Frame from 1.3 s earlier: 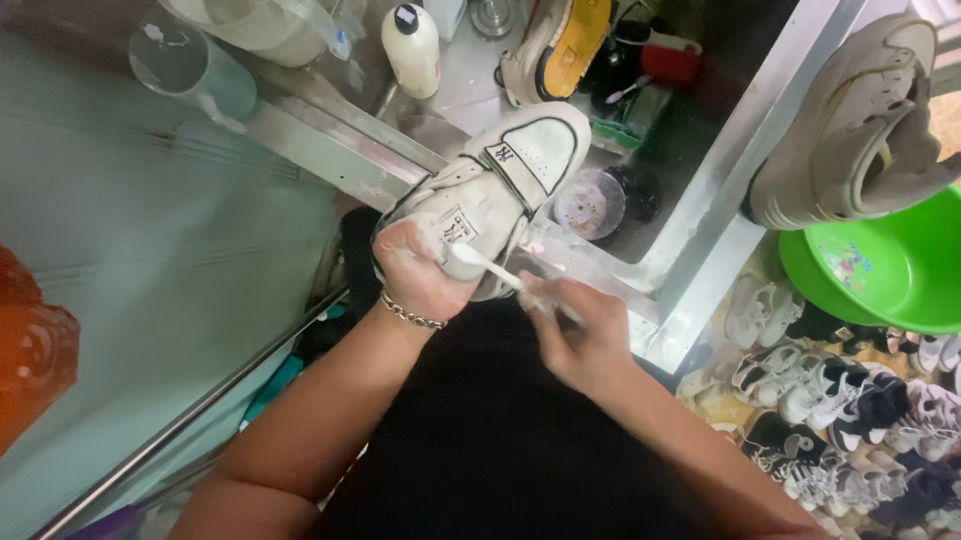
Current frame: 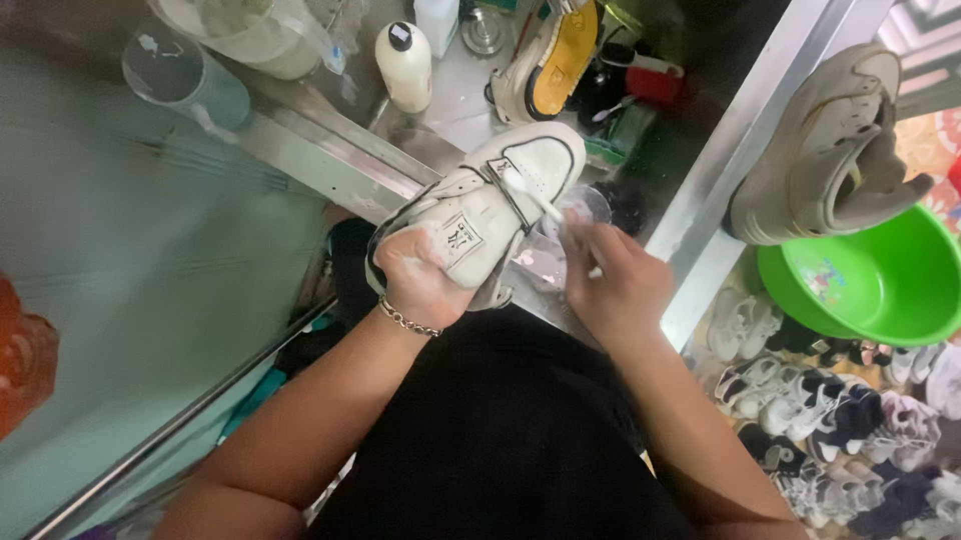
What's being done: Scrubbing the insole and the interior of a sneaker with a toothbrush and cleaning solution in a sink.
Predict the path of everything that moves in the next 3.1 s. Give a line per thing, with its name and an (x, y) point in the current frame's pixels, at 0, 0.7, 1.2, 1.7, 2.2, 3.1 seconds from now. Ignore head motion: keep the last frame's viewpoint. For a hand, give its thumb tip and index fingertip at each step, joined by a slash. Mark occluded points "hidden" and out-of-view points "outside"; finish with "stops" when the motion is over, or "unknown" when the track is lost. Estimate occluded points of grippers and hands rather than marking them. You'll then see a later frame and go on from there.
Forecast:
white sneaker with black trim: (478, 214) (438, 249) (442, 254) (474, 219) (484, 222) (514, 231)
white toothbrush: (550, 212) (200, 74) (363, 58) (526, 43) (573, 207) (595, 247)
left hand: (443, 253)/(479, 189) (475, 228)/(474, 237) (491, 218)/(483, 216) (481, 223)/(489, 187) (476, 221)/(499, 165) (556, 303)/(545, 306)
right hand: (567, 235)/(570, 249) (273, 94)/(275, 86) (202, 66)/(189, 78) (559, 84)/(547, 69) (589, 230)/(594, 230) (607, 273)/(612, 275)

